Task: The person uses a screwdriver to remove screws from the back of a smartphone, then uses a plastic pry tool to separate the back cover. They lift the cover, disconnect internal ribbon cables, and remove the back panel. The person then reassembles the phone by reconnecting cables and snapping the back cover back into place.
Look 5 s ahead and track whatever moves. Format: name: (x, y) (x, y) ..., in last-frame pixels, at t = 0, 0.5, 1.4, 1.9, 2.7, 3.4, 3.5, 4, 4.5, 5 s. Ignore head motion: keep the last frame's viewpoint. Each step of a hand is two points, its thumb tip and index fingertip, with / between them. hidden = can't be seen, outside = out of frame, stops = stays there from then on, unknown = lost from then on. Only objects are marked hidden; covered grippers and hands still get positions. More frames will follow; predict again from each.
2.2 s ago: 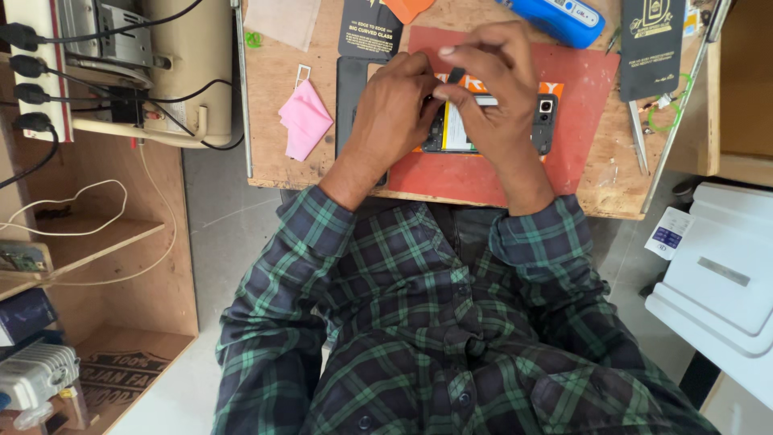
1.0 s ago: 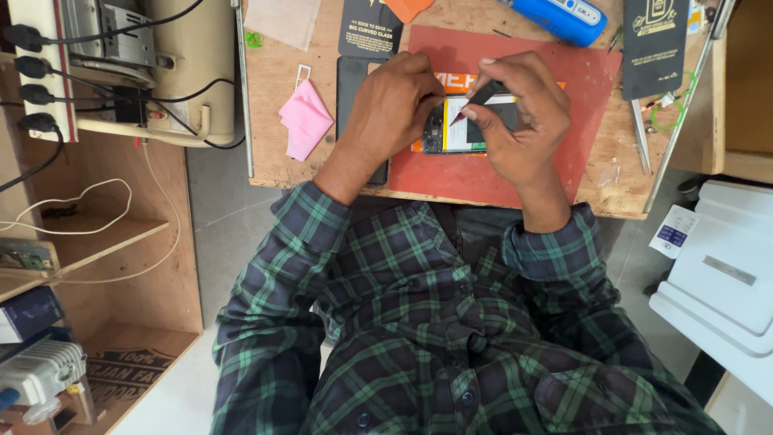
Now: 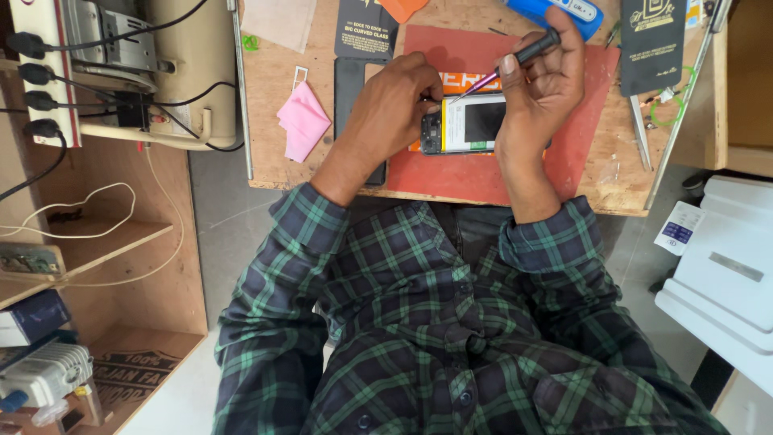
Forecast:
precision screwdriver with black handle and purple shaft: (506, 66) (504, 68) (473, 78) (450, 73) (457, 71) (497, 58) (496, 61) (500, 63) stops
left hand: (432, 106)/(431, 95) (432, 101)/(431, 96) (438, 132)/(439, 79) (437, 130)/(433, 87) (438, 114)/(438, 89) (439, 95)/(434, 97) (438, 94)/(431, 100) (436, 100)/(433, 100) (430, 115)/(437, 107) (438, 115)/(442, 105)
right hand: (501, 56)/(548, 20) (501, 56)/(546, 21) (457, 74)/(488, 40) (435, 83)/(447, 48) (440, 89)/(462, 38) (488, 53)/(542, 7) (487, 55)/(541, 9) (493, 58)/(549, 14) (495, 55)/(549, 13) (497, 53)/(552, 13)

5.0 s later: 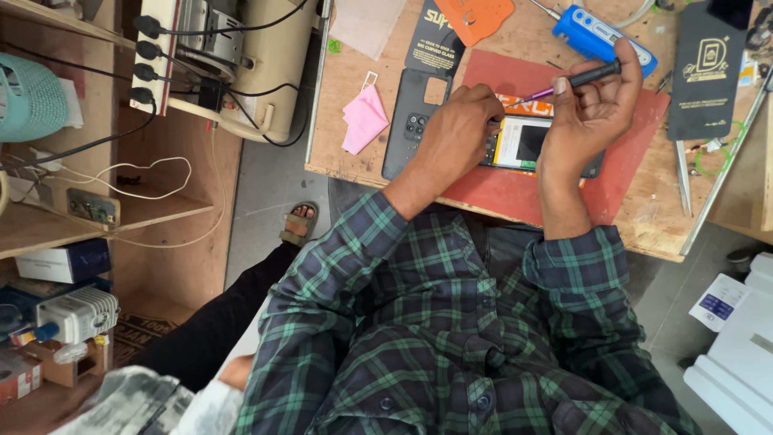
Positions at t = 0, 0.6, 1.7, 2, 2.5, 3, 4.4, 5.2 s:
precision screwdriver with black handle and purple shaft: (563, 85) (563, 83) (517, 99) (526, 91) (544, 91) (570, 81) (527, 92) (493, 123)
left hand: (493, 126)/(498, 117) (494, 123)/(496, 97) (493, 127)/(497, 101) (493, 126)/(496, 105) (494, 127)/(498, 107) (495, 129)/(493, 110) (484, 176)/(485, 105) (481, 170)/(480, 113)
right hand: (557, 77)/(616, 46) (555, 82)/(616, 48) (520, 103)/(527, 75) (523, 96)/(541, 64) (537, 90)/(583, 53) (561, 72)/(619, 42) (510, 95)/(540, 65) (469, 129)/(468, 110)

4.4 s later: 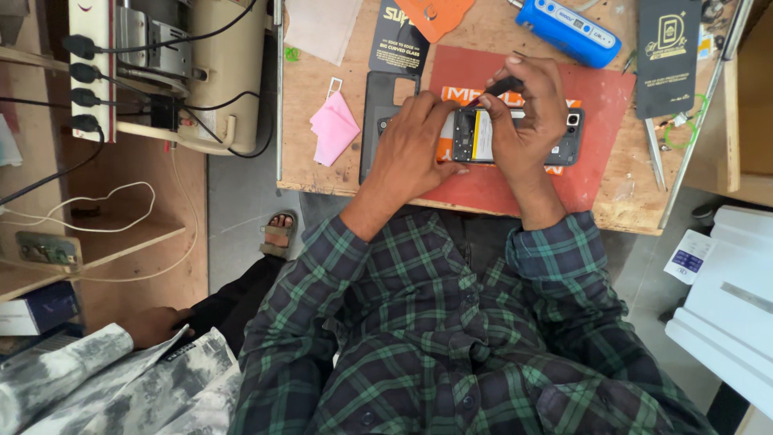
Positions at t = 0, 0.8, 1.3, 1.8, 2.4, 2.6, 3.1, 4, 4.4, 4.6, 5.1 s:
precision screwdriver with black handle and purple shaft: (498, 88) (466, 124) (474, 97) (478, 90) (475, 93) (476, 93) (479, 89) (532, 74) (529, 74) stops
left hand: (463, 175)/(457, 103) (458, 169)/(452, 112) (462, 167)/(460, 108) (461, 166)/(460, 109) (458, 168)/(458, 100) (457, 168)/(459, 98) (461, 170)/(459, 103) (453, 110)/(457, 113) (453, 118)/(456, 111) (456, 123)/(454, 110) (458, 122)/(452, 110)
right hand: (481, 91)/(508, 60) (442, 131)/(440, 114) (469, 103)/(476, 74) (482, 93)/(484, 67) (484, 88)/(476, 71) (477, 89)/(476, 66) (468, 90)/(481, 57) (526, 81)/(590, 18) (520, 80)/(581, 31) stops

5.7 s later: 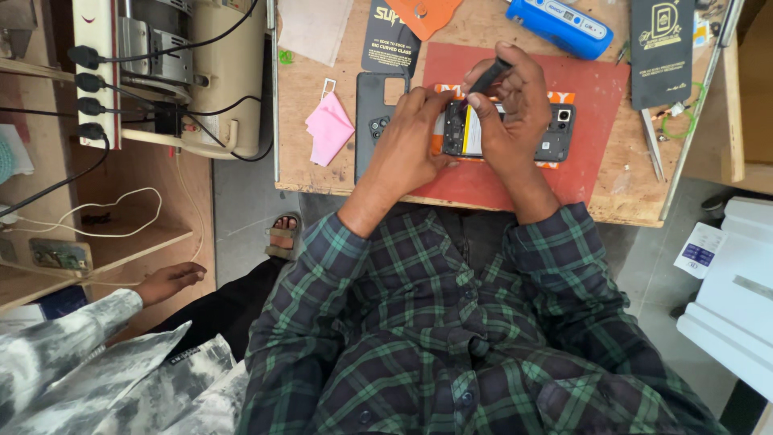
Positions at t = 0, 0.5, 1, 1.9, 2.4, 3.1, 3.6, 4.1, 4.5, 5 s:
precision screwdriver with black handle and purple shaft: (482, 82) (467, 96) (465, 97) (448, 116) (453, 109) (453, 105) (455, 102) (455, 107) (476, 94) (458, 113)
right hand: (468, 91)/(501, 46) (454, 103)/(473, 71) (452, 103)/(471, 72) (426, 130)/(438, 91) (455, 105)/(448, 91) (436, 111)/(448, 77) (458, 106)/(452, 83) (458, 108)/(449, 92) (470, 103)/(487, 61) (438, 131)/(453, 94)

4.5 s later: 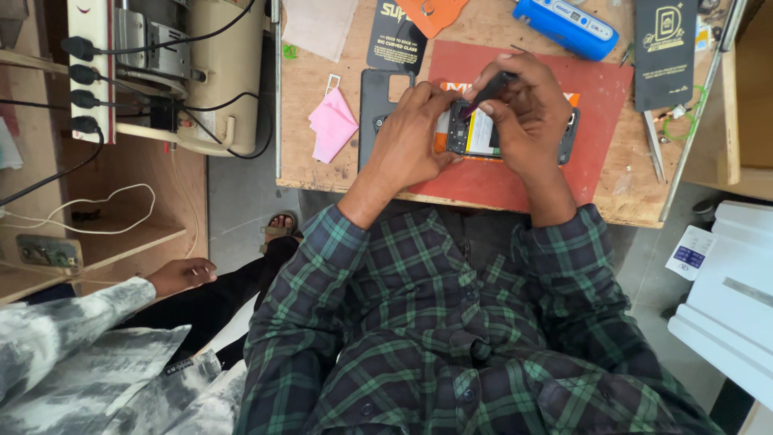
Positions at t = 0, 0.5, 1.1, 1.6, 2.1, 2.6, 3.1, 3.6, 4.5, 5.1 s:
precision screwdriver with black handle and purple shaft: (487, 93) (468, 111) (461, 116) (463, 123) (460, 127) (431, 163) (437, 161) (477, 88) (459, 114) (459, 113)
left hand: (456, 160)/(456, 94) (454, 161)/(454, 95) (458, 165)/(456, 100) (457, 162)/(453, 100) (457, 160)/(456, 97) (437, 138)/(447, 96) (439, 142)/(452, 90) (456, 161)/(452, 89) stops
right hand: (479, 101)/(500, 60) (446, 129)/(464, 92) (452, 134)/(459, 98) (468, 119)/(458, 110) (452, 122)/(448, 108) (443, 123)/(424, 102) (461, 165)/(444, 141) (460, 106)/(497, 50) (448, 131)/(464, 93) (446, 118)/(458, 89)

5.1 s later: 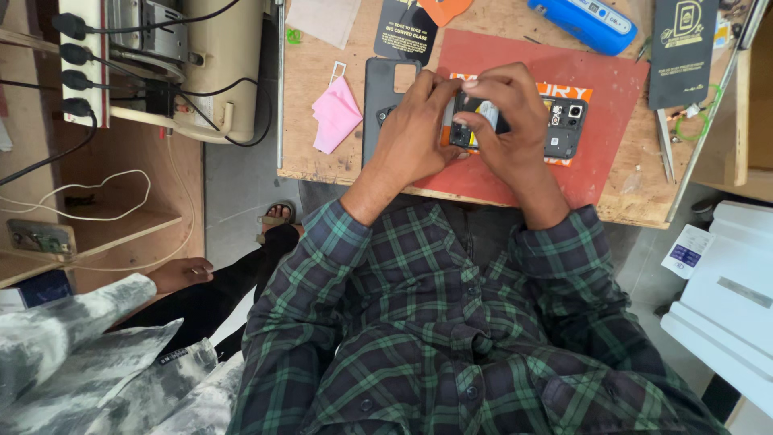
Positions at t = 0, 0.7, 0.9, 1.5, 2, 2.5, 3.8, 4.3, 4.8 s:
precision screwdriver with black handle and purple shaft: (469, 105) (497, 95) (486, 104) (458, 140) (479, 109) (477, 104) (484, 94) (498, 97) (481, 124)
right hand: (454, 111)/(469, 80) (483, 107)/(509, 70) (477, 111)/(493, 76) (471, 134)/(446, 128) (467, 119)/(485, 88) (484, 111)/(480, 91) (467, 113)/(488, 70) (483, 107)/(505, 65) (464, 129)/(478, 104)

